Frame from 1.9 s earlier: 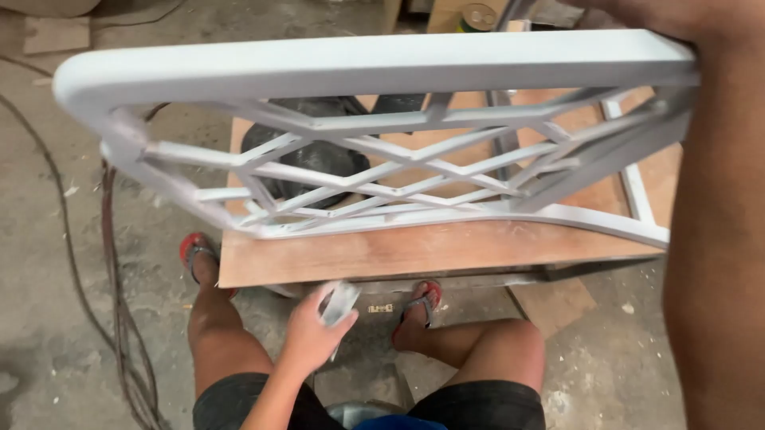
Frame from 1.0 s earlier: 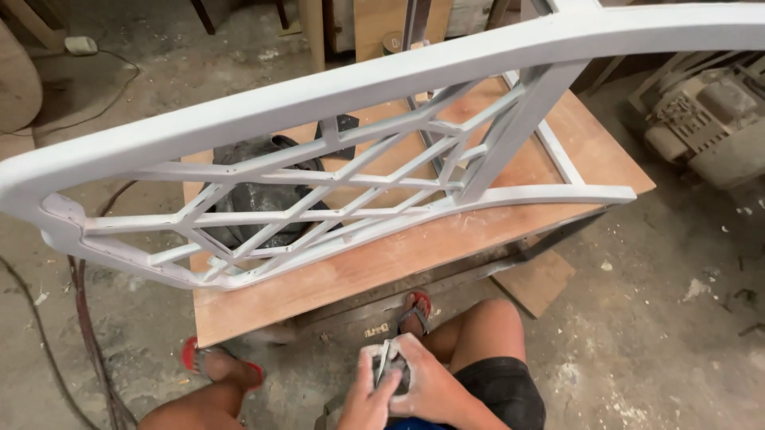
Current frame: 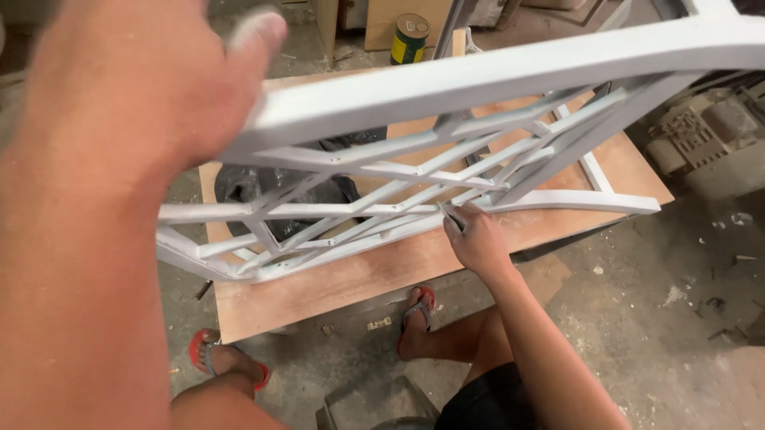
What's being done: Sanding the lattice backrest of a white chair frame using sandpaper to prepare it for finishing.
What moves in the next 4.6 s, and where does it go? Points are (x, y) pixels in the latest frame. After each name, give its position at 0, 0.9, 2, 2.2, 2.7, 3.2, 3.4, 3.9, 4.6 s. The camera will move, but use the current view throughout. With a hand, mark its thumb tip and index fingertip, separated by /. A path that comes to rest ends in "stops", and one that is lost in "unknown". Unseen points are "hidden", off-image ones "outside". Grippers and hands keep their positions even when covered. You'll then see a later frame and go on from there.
folded piece of sandpaper: (452, 217) (451, 213) (453, 217) (455, 236) (452, 217) (432, 219) (415, 223) (434, 217) (399, 238)
left hand: (281, 59)/(236, 52) (275, 33)/(206, 100) (272, 33)/(235, 28) (272, 31)/(238, 37) (262, 35)/(235, 40) (259, 29)/(234, 33) (259, 29)/(231, 30) (255, 26)/(235, 32) (255, 27)/(234, 35)
right hand: (446, 219)/(445, 211) (446, 217)/(455, 206) (445, 220)/(452, 213) (448, 238)/(457, 222) (444, 221)/(446, 198) (417, 228)/(426, 202) (408, 231)/(413, 206) (423, 227)/(431, 198) (391, 234)/(421, 202)

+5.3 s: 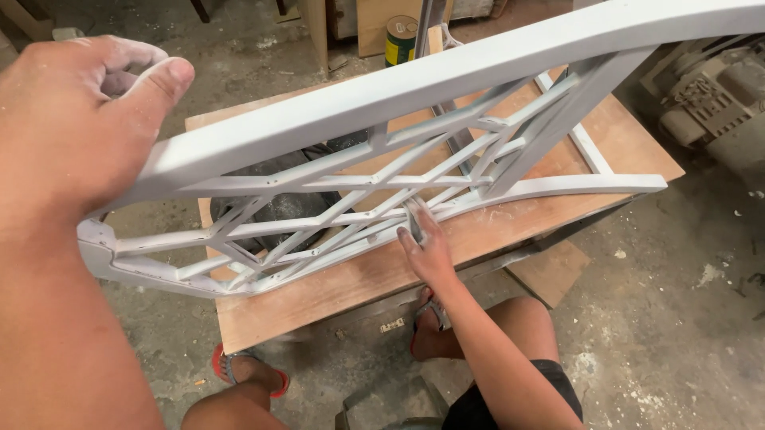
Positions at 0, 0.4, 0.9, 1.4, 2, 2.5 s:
folded piece of sandpaper: (414, 222) (440, 202) (434, 205) (431, 204) (444, 197) (437, 204)
left hand: (182, 67)/(173, 75) (182, 67)/(175, 81) (183, 69)/(174, 82) (181, 68)/(151, 74) (179, 71)/(166, 83) (183, 69)/(178, 92)
right hand: (403, 230)/(407, 198) (437, 224)/(427, 196) (448, 227)/(425, 203) (428, 214)/(428, 193) (441, 214)/(436, 194) (441, 220)/(426, 197)

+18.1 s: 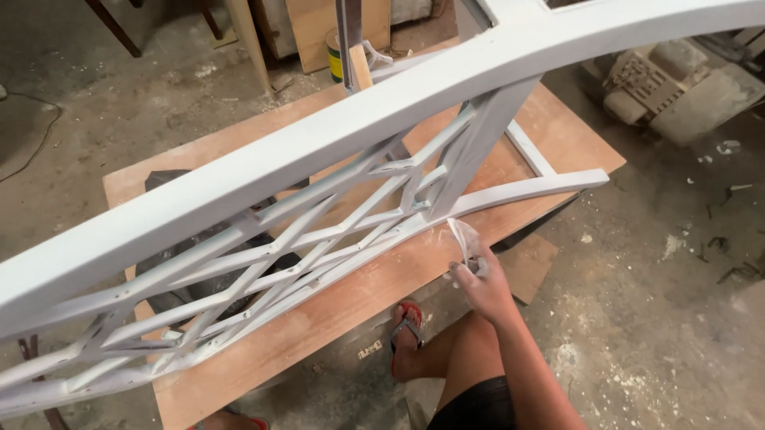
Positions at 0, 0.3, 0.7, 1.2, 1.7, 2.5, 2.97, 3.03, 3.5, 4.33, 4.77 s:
folded piece of sandpaper: (465, 242) (421, 219) (457, 222) (433, 191) (423, 187) (436, 189) (428, 202) (423, 195) (438, 191) (428, 197) (420, 191)
right hand: (454, 264)/(458, 223) (412, 231)/(416, 199) (445, 241)/(450, 200) (427, 212)/(419, 174) (417, 205)/(419, 180) (429, 207)/(431, 170) (421, 222)/(417, 178) (413, 205)/(421, 171) (432, 211)/(426, 174) (423, 222)/(422, 185) (412, 200)/(418, 183)

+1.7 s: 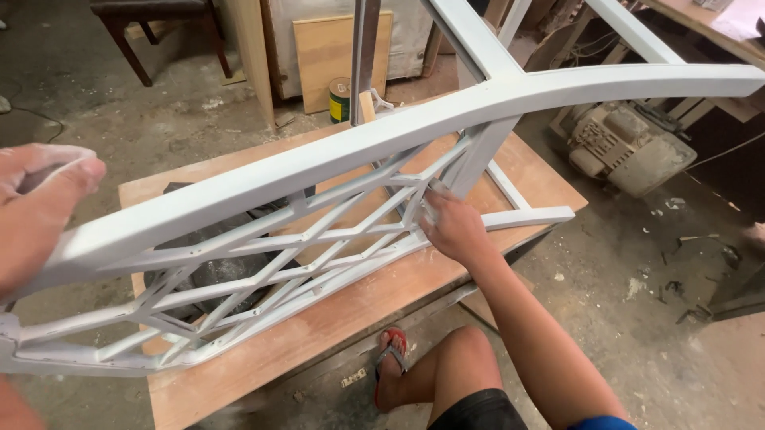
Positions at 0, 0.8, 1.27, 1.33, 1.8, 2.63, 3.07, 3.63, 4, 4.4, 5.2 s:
folded piece of sandpaper: (429, 203) (439, 206) (433, 215) (429, 210) (445, 203) (435, 210) (426, 206) (423, 214) (426, 213) (423, 200) (419, 207)
left hand: (97, 165)/(99, 165) (96, 168)/(97, 173) (102, 168)/(102, 170) (97, 165)/(100, 164) (91, 169)/(100, 163) (76, 168)/(80, 159) unknown
right hand: (425, 217)/(425, 198) (434, 220)/(435, 190) (428, 232)/(424, 195) (421, 217)/(427, 191) (440, 218)/(435, 189) (431, 230)/(429, 201) (420, 213)/(424, 201) (414, 221)/(417, 198) (422, 227)/(416, 201) (416, 223)/(417, 202) (410, 219)/(413, 195)

